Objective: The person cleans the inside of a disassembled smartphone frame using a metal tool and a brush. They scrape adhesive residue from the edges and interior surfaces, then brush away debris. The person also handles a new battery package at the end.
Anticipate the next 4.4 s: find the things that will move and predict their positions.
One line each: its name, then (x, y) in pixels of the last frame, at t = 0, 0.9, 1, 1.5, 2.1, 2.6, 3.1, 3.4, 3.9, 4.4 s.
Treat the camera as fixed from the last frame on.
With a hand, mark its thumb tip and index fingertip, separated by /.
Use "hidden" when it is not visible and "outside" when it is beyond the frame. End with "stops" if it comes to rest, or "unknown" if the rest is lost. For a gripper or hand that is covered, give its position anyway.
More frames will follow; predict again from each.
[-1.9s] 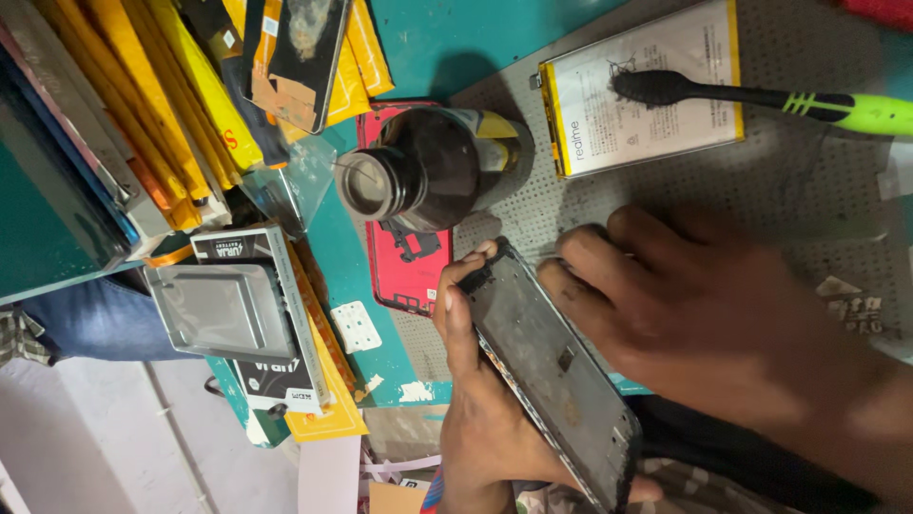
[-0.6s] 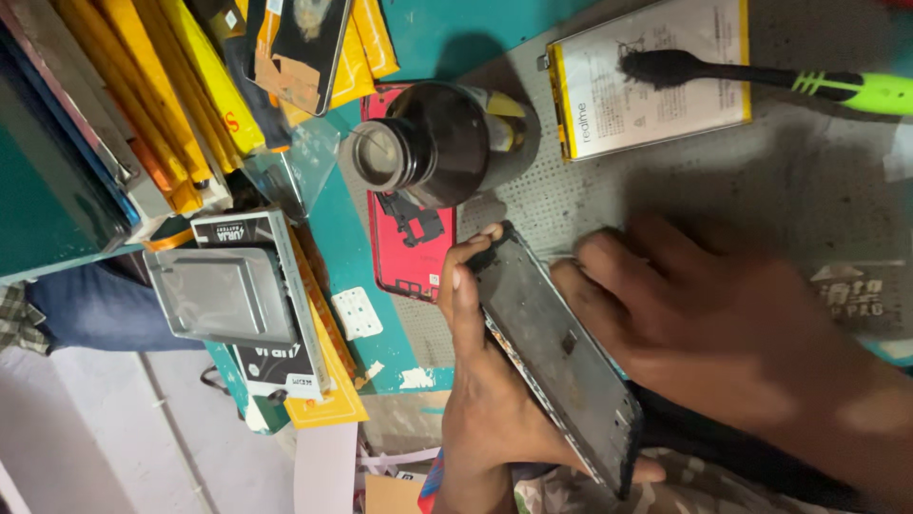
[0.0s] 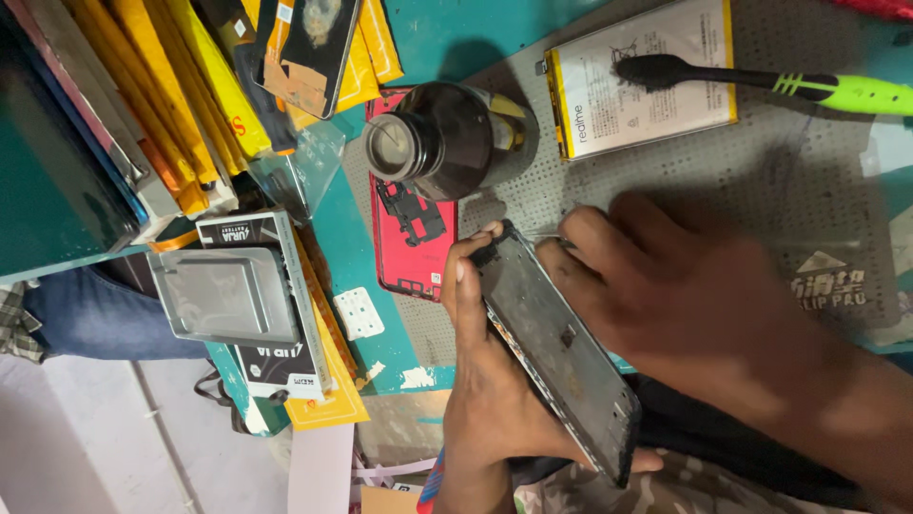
long metal tweezers: (692, 236) (703, 243) (737, 274) (742, 299) (757, 305) (740, 301) (754, 272) (702, 230) stops
right hand: (610, 297)/(567, 244) (621, 312)/(582, 261) (629, 329)/(591, 280) (640, 360)/(605, 308) (649, 380)/(611, 294) (642, 363)/(606, 291) (651, 337)/(596, 268) (608, 281)/(569, 237) (613, 287)/(576, 233) (609, 288)/(564, 232)

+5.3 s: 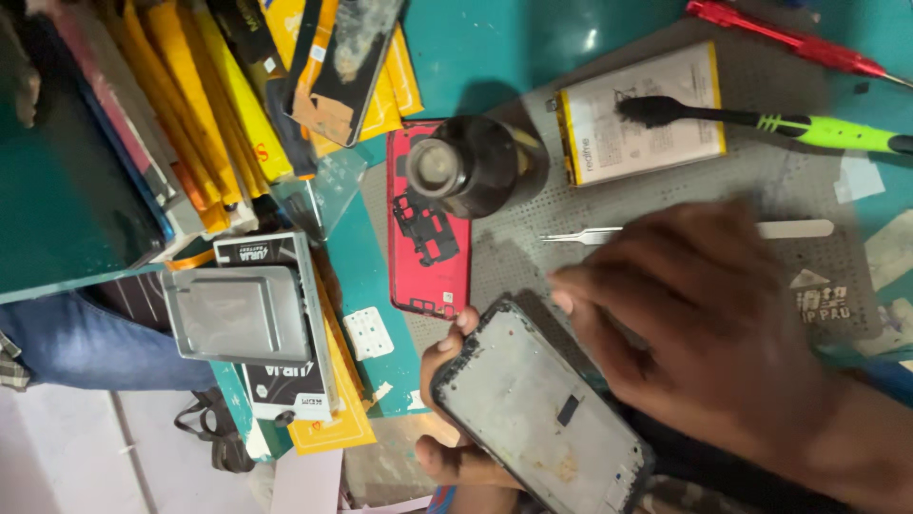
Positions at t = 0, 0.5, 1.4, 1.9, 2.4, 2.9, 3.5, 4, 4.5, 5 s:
gray smartphone frame with black edges: (541, 411) (554, 411) (546, 412) (545, 416) (630, 362) (616, 331) (616, 329) (608, 328) (603, 313) (596, 308)
long metal tweezers: (690, 233) (690, 233) (690, 233) (690, 233) (690, 233) (711, 248) outside (768, 215) (697, 333) (685, 319)
left hand: (411, 437)/(452, 349) (445, 442)/(475, 343) (431, 418)/(476, 332) (452, 420)/(463, 342) (486, 336)/(514, 250) (569, 295)/(589, 212) (568, 299)/(583, 215) (567, 292)/(561, 216) (576, 283)/(566, 211) (577, 285)/(563, 213)
right hand: (571, 289)/(569, 280) (547, 323)/(547, 302) (626, 296)/(642, 287) (597, 301)/(620, 276) (728, 367)/(716, 325) (701, 256)/(688, 226) (884, 275)/outside (721, 220)/(719, 201) (677, 256)/(734, 239) (662, 264)/(713, 250)

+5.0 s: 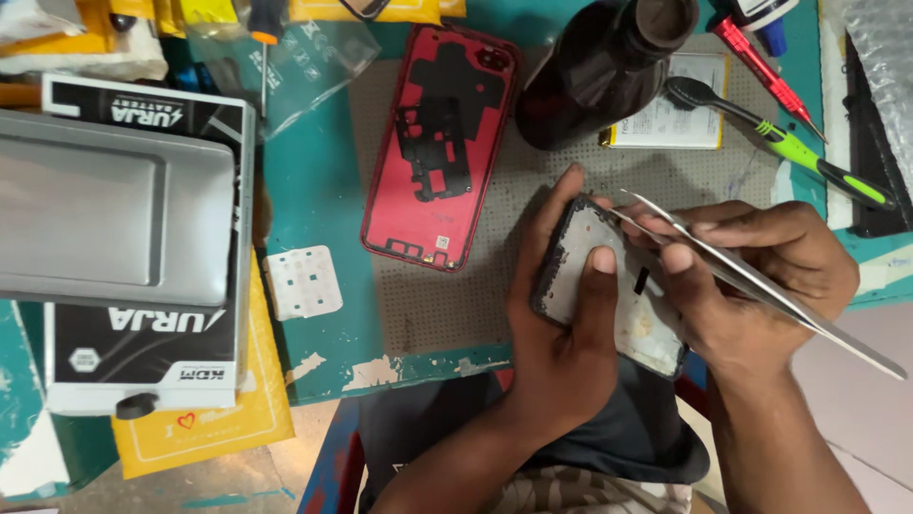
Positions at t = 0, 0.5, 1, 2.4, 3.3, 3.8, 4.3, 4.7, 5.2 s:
gray smartphone frame with black edges: (613, 287) (611, 289) (613, 291) (608, 294) (599, 300) stops
long metal tweezers: (759, 284) (736, 284) (737, 280) (728, 271) (703, 230) (703, 216) (714, 227) (708, 250) (715, 239)
left hand: (604, 259)/(577, 185) (605, 259)/(579, 192) (608, 260)/(586, 197) (605, 262)/(588, 213) (592, 266)/(579, 221) (591, 267)/(580, 219) (591, 267)/(568, 206) (589, 265)/(573, 218) (591, 262)/(577, 221)
right hand: (680, 245)/(718, 237) (659, 239)/(700, 241) (660, 232)/(694, 236) (661, 236)/(692, 233) (653, 220)/(665, 210) (650, 211)/(663, 209) (670, 215)/(688, 201) (634, 220)/(676, 221) (634, 221)/(676, 215)

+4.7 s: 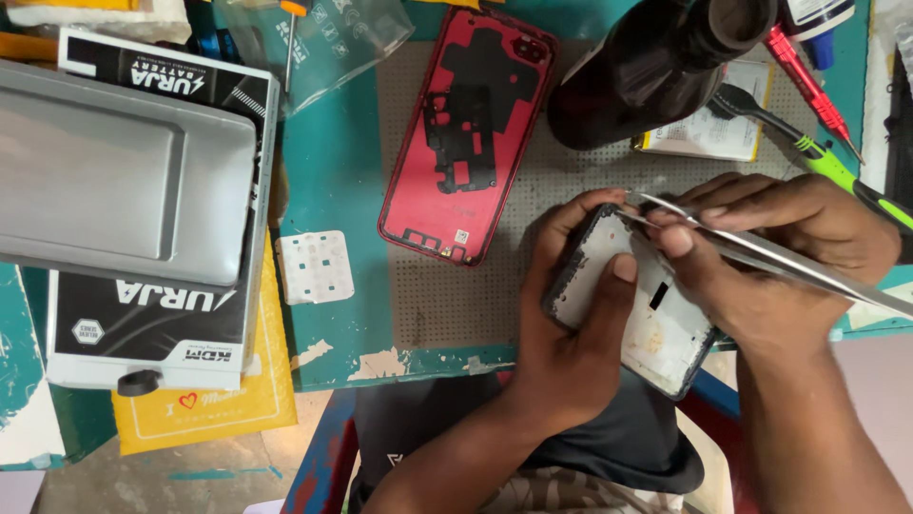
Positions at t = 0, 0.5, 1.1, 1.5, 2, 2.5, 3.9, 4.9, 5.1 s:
long metal tweezers: (773, 256) (779, 245) (787, 249) (778, 249) (772, 246) (761, 237) (773, 237) (765, 223) (773, 224)
right hand: (674, 218)/(719, 222) (674, 219)/(719, 216) (666, 208)/(721, 205) (673, 208)/(727, 209) (660, 208)/(719, 214) (652, 207)/(701, 207) (662, 196)/(719, 204) (651, 198)/(700, 211) (662, 201)/(709, 208)

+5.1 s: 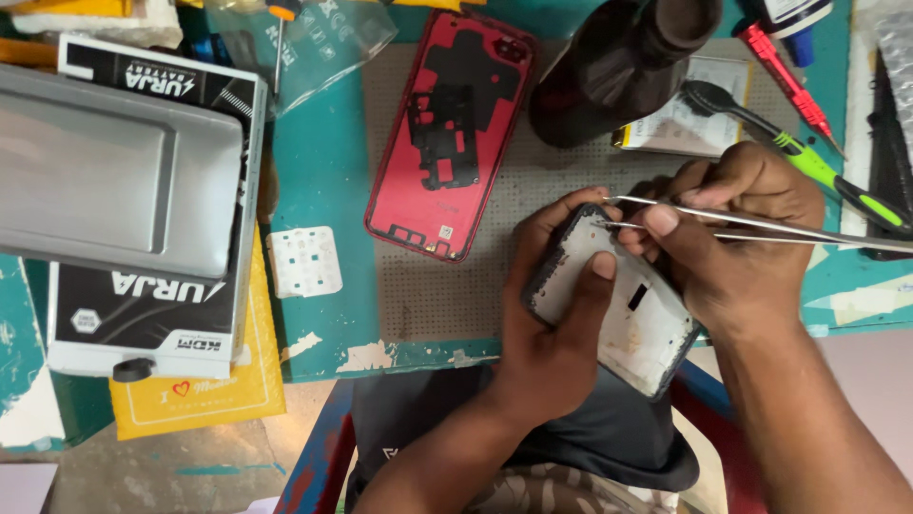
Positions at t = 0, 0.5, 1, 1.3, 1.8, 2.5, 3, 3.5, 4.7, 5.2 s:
gray smartphone frame with black edges: (612, 300) (611, 301) (615, 305) (617, 304) (615, 300) (617, 301) (624, 305) (645, 327) (645, 311) (629, 296)
long metal tweezers: (765, 230) (763, 231) (757, 231) (752, 222) (767, 215) (763, 221) (774, 225) outside (846, 191) (791, 194)
left hand: (605, 262)/(593, 205) (606, 259)/(597, 212) (609, 263)/(600, 220) (608, 266)/(600, 220) (605, 262)/(594, 207) (607, 259)/(601, 213) (615, 260)/(601, 210) (634, 272)/(613, 189) (634, 264)/(609, 198) (624, 252)/(610, 190)
right hand: (653, 206)/(701, 213) (646, 199)/(690, 212) (637, 203)/(689, 220) (638, 203)/(685, 215) (662, 195)/(702, 204) (647, 193)/(691, 205) (653, 199)/(701, 212) (883, 190)/(836, 235) (706, 188)/(751, 171) (698, 176)/(752, 162)

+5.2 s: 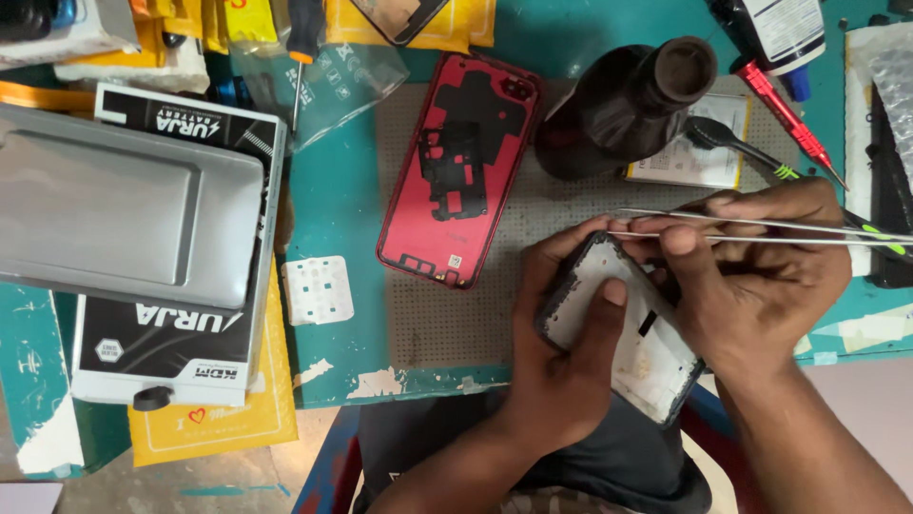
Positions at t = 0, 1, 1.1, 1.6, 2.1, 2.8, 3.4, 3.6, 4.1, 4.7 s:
gray smartphone frame with black edges: (622, 327) (624, 328) (626, 329) (624, 329) (621, 328) (634, 414) outside outside outside outside
long metal tweezers: (763, 231) (770, 226) (771, 228) (769, 241) (772, 230) (881, 321) (831, 269) (842, 294) stops
green and black toothbrush: (799, 181) (799, 181) (799, 181) (799, 181) (799, 181) (799, 181) (799, 181) (799, 181) (768, 287) (720, 378)
left hand: (616, 285)/(600, 227) (621, 283)/(599, 231) (621, 285)/(601, 229) (621, 281)/(602, 233) (613, 283)/(594, 227) (499, 365)/(604, 241) unknown
right hand: (680, 214)/(729, 201) (674, 214)/(719, 201) (675, 212)/(723, 203) (672, 219)/(731, 207) (679, 216)/(730, 203) (789, 285)/(841, 232) (912, 345)/(888, 277) outside outside outside

